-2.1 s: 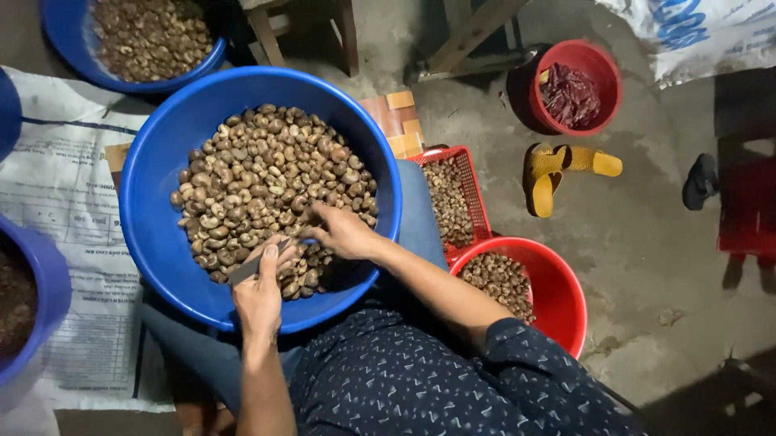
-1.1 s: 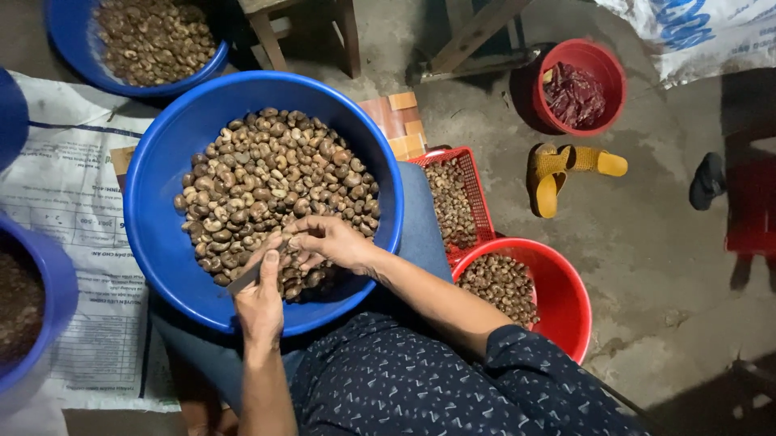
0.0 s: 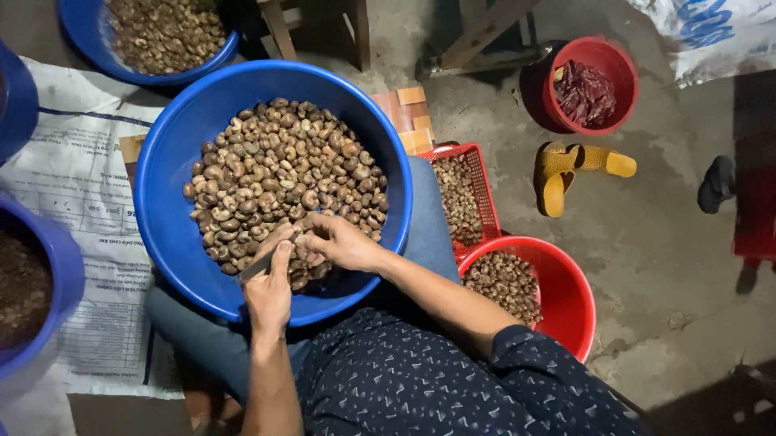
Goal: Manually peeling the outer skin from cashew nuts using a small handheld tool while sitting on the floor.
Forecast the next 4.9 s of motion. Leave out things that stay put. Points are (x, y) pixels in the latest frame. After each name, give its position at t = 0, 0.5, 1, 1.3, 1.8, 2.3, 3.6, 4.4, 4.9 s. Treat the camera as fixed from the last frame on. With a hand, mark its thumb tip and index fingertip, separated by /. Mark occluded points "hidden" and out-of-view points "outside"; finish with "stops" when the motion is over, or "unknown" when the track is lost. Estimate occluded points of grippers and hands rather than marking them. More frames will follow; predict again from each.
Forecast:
cashew nut: hidden hidden hidden hidden hidden hidden (294, 233) (301, 228) (406, 210)
left hand: (285, 243)/(289, 233) (286, 241)/(291, 231) (289, 242)/(297, 232) (293, 238)/(300, 229) (279, 248)/(284, 241) (275, 238)/(283, 229) (269, 248)/(273, 236) (269, 248)/(275, 230) (271, 252)/(280, 237)
right hand: (304, 239)/(299, 232) (307, 233)/(300, 231) (436, 208)/(438, 195) (488, 259)/(494, 260) (475, 219)/(476, 218) (317, 216)/(310, 215) (295, 239)/(295, 228) (302, 237)/(300, 234) (411, 222)/(412, 215)

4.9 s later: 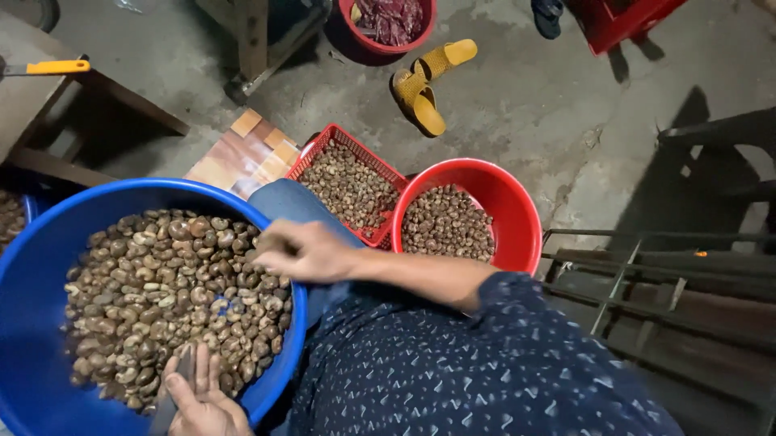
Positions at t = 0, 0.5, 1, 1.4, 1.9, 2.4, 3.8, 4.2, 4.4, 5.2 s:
small metal peeling knife: (175, 390) (143, 401) (112, 418) (109, 420) (114, 423) (108, 434) (129, 418) (131, 425) (158, 413) (131, 413)
cashew nut: hidden hidden hidden (159, 339) (130, 362) (128, 366) (143, 361) (152, 342) hidden hidden
left hand: (165, 383)/(173, 359) (143, 367)/(150, 355) (108, 394)/(111, 373) (105, 399)/(110, 378) (111, 398)/(114, 375) (105, 409)/(105, 384) (124, 397)/(122, 378) (129, 394)/(131, 378) (154, 383)/(160, 368) (135, 384)/(138, 367)
right hand: (265, 264)/(265, 255) (379, 201)/(385, 194) (162, 324)/(139, 320) (176, 335)/(156, 330) (133, 365)/(120, 350) (137, 373)/(124, 355) (149, 364)/(143, 359) (177, 343)/(165, 332) (267, 258)/(262, 245) outside

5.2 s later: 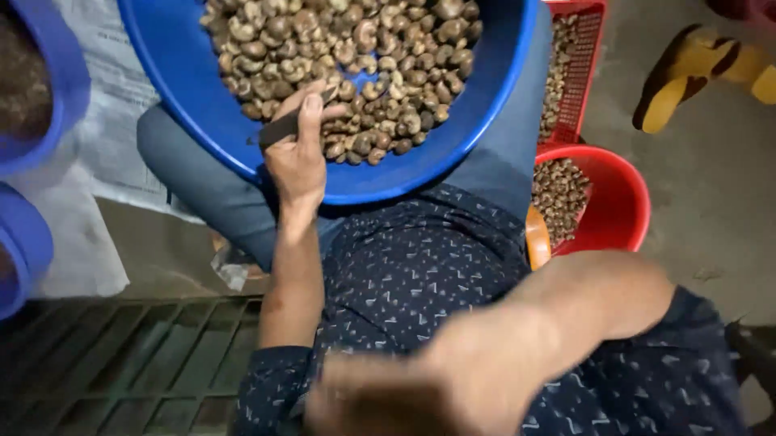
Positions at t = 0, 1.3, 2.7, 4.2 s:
small metal peeling knife: (289, 124) (295, 136) (296, 144) (294, 144)
left hand: (316, 105)/(323, 89) (321, 106)/(335, 92) (323, 117)/(331, 101) (316, 121)/(321, 100)
right hand: (437, 374)/(399, 364) (364, 36)/(352, 24) (352, 107)/(351, 99) (354, 102)/(346, 86)

